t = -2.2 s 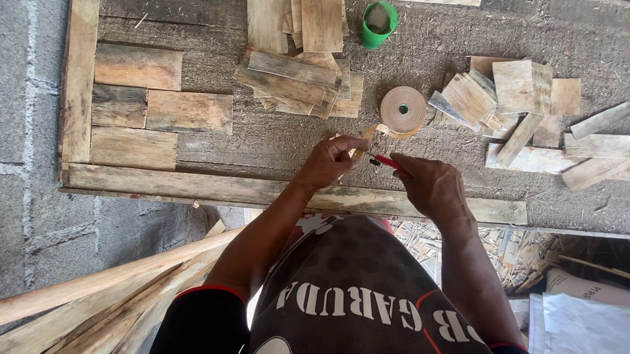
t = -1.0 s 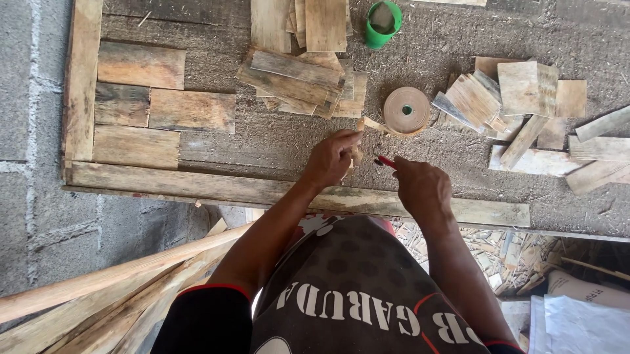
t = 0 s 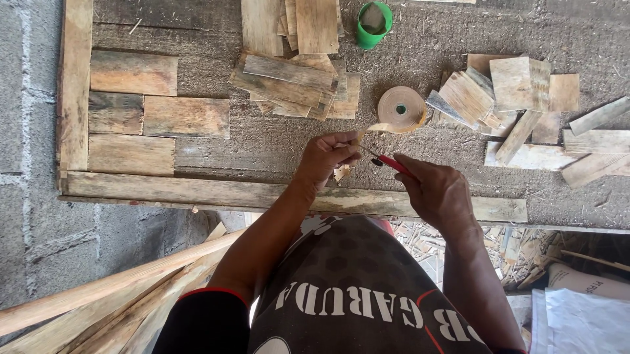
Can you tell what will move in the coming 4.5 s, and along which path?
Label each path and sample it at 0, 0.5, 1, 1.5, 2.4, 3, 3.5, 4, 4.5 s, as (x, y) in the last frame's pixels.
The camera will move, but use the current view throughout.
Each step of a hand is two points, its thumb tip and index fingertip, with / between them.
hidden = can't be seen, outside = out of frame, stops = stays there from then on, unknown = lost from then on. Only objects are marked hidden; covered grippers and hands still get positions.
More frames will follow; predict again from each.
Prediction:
red utility knife: (390, 162) (390, 168) (386, 168) (382, 166) (379, 167) (398, 165) (410, 163) (386, 163) (381, 163)
strip of brown paper tape: (361, 136) (367, 148) (365, 146) (363, 145) (363, 134) (363, 136) (366, 114) (357, 133) (359, 133)
left hand: (354, 147)/(357, 135) (355, 165)/(358, 161) (356, 169)/(364, 148) (353, 169)/(363, 146) (359, 156)/(364, 139) (353, 147)/(355, 140) (361, 132)/(365, 115) (354, 155)/(358, 141) (354, 160)/(359, 144)
right hand: (396, 172)/(395, 157) (398, 179)/(395, 164) (393, 178)/(390, 166) (389, 176)/(387, 162) (392, 178)/(386, 165) (409, 177)/(407, 165) (418, 176)/(420, 159) (393, 174)/(391, 157) (387, 173)/(385, 160)

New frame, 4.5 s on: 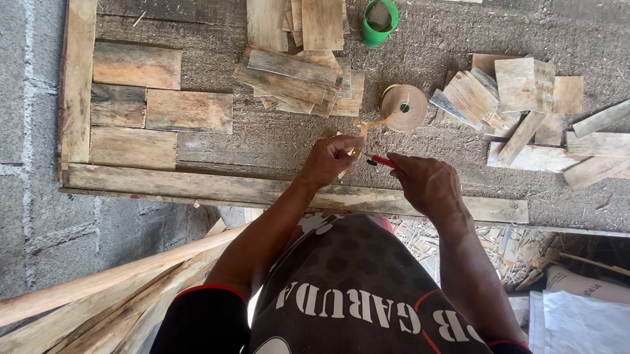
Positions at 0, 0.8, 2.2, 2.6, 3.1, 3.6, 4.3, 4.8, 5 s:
red utility knife: (384, 161) (385, 160) (385, 159) (382, 159) (379, 158) (387, 164) (398, 158) (387, 159) (386, 160)
strip of brown paper tape: (362, 131) (355, 128) (358, 128) (361, 129) (361, 129) (359, 124) (360, 115) (364, 127) (368, 128)
left hand: (357, 158)/(362, 141) (351, 149)/(359, 132) (353, 154)/(358, 135) (357, 158)/(361, 136) (355, 156)/(362, 139) (353, 145)/(362, 134) (355, 139)/(358, 122) (357, 152)/(361, 135) (356, 157)/(362, 138)
right hand: (390, 171)/(388, 158) (397, 172)/(392, 164) (393, 169)/(391, 154) (390, 168)/(387, 155) (389, 169)/(386, 156) (397, 174)/(394, 164) (406, 170)/(406, 155) (395, 170)/(392, 154) (393, 171)/(390, 156)

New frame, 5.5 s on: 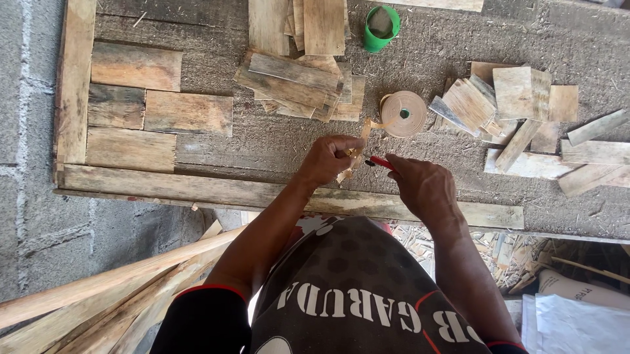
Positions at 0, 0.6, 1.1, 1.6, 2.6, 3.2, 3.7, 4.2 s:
red utility knife: (381, 162) (375, 164) (398, 163) (394, 161) (384, 160) (376, 162) (395, 164) (396, 164)
strip of brown paper tape: (365, 133) (363, 136) (355, 133) (361, 129) (364, 131) (368, 129) (355, 126) (355, 120)
left hand: (353, 160)/(361, 142) (352, 157)/(362, 144) (355, 149)/(356, 144) (359, 150)/(363, 135) (357, 161)/(365, 139) (359, 158)/(368, 139) (350, 147)/(356, 135) (346, 137)/(350, 126)
right hand: (389, 174)/(386, 159) (387, 175)/(382, 166) (405, 176)/(406, 167) (402, 175)/(403, 159) (392, 171)/(388, 158) (392, 171)/(383, 161) (407, 176)/(403, 165) (404, 177)/(404, 162)

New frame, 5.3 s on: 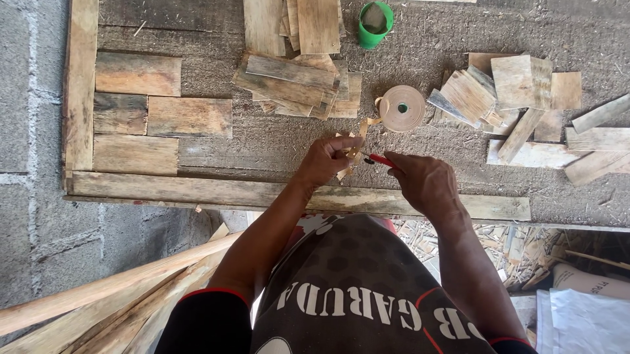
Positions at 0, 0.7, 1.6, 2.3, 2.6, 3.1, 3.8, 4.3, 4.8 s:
red utility knife: (381, 159) (371, 164) (395, 160) (380, 161) (379, 162) (377, 162) (396, 163) (399, 162) (381, 160)
strip of brown paper tape: (362, 131) (361, 129) (352, 118) (359, 131) (360, 132) (360, 133) (355, 129) (357, 119) (359, 136)
left hand: (352, 161)/(360, 139) (357, 158)/(362, 140) (344, 133)/(347, 122) (351, 160)/(357, 140) (352, 162)/(358, 141) (348, 161)/(360, 141) (352, 148)/(356, 136) (345, 134)/(348, 120) (352, 155)/(355, 140)
right hand: (389, 170)/(386, 157) (387, 174)/(381, 166) (405, 171)/(404, 158) (386, 170)/(384, 156) (387, 172)/(384, 157) (386, 172)/(382, 159) (406, 175)/(404, 166) (407, 172)/(407, 158) (387, 170)/(385, 156)

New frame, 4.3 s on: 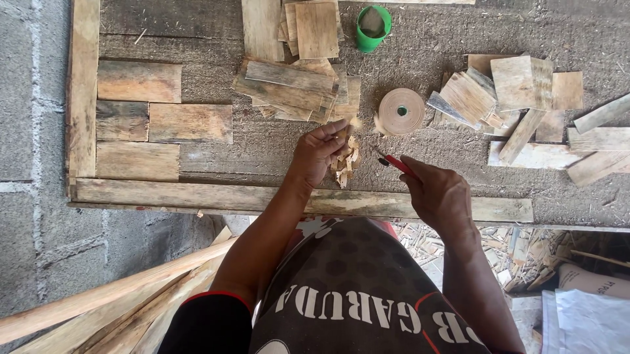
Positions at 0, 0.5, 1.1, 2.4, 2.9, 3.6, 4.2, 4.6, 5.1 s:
red utility knife: (396, 163) (376, 162) (374, 162) (417, 160) (392, 125) (414, 84) (389, 108) (356, 93) (303, 70)
roll of brown paper tape: (402, 111) (402, 111) (402, 111) (402, 111) (401, 113) (437, 71) (401, 58) stops
strip of brown paper tape: (353, 122) (356, 138) (357, 140) hidden hidden hidden hidden hidden hidden
left hand: (342, 137)/(344, 123) (350, 158)/(353, 142) (350, 163)/(355, 143) (322, 160)/(319, 133) (259, 195)/(248, 183) (265, 207)/(249, 191) (265, 205)/(248, 190) (230, 173)/(219, 164) (167, 119)/(153, 110)
right hand: (404, 173)/(404, 160) (384, 172)/(382, 158) (384, 170)/(382, 158) (416, 168)/(427, 164) (395, 134)/(404, 113) (413, 89)/(436, 78) (399, 117)/(414, 103) (370, 93)/(385, 75) (258, 53)/(264, 43)

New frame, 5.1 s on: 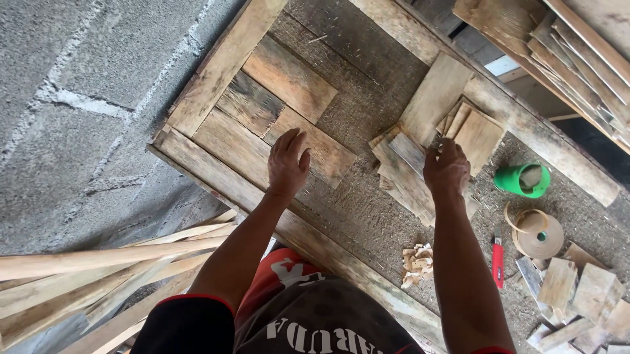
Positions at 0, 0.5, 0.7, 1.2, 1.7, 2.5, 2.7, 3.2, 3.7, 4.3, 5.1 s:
orange-gray rectangular wood veneer piece: (289, 80) (289, 80) (289, 80) (289, 80) (315, 87) (364, 55) (365, 58) (363, 58) (362, 62) (362, 59) (362, 57)
left hand: (307, 148)/(303, 131) (300, 110)/(293, 93) (291, 100)/(280, 82) (295, 99)/(277, 77) (296, 97)/(279, 75) (323, 64)/(327, 44) (325, 68)/(329, 48) (323, 68)/(329, 46) (325, 72)/(328, 50) (326, 70)/(328, 46) (322, 63)/(328, 43)
right hand: (429, 151)/(439, 145) (425, 132)/(455, 109) (403, 124)/(411, 113) (347, 118)/(360, 113) (348, 116)/(351, 117) (400, 80)/(400, 84) (401, 81)/(402, 85) (398, 83)/(398, 84) (393, 93)/(397, 93) (382, 95)/(403, 76) (387, 95)/(405, 72)

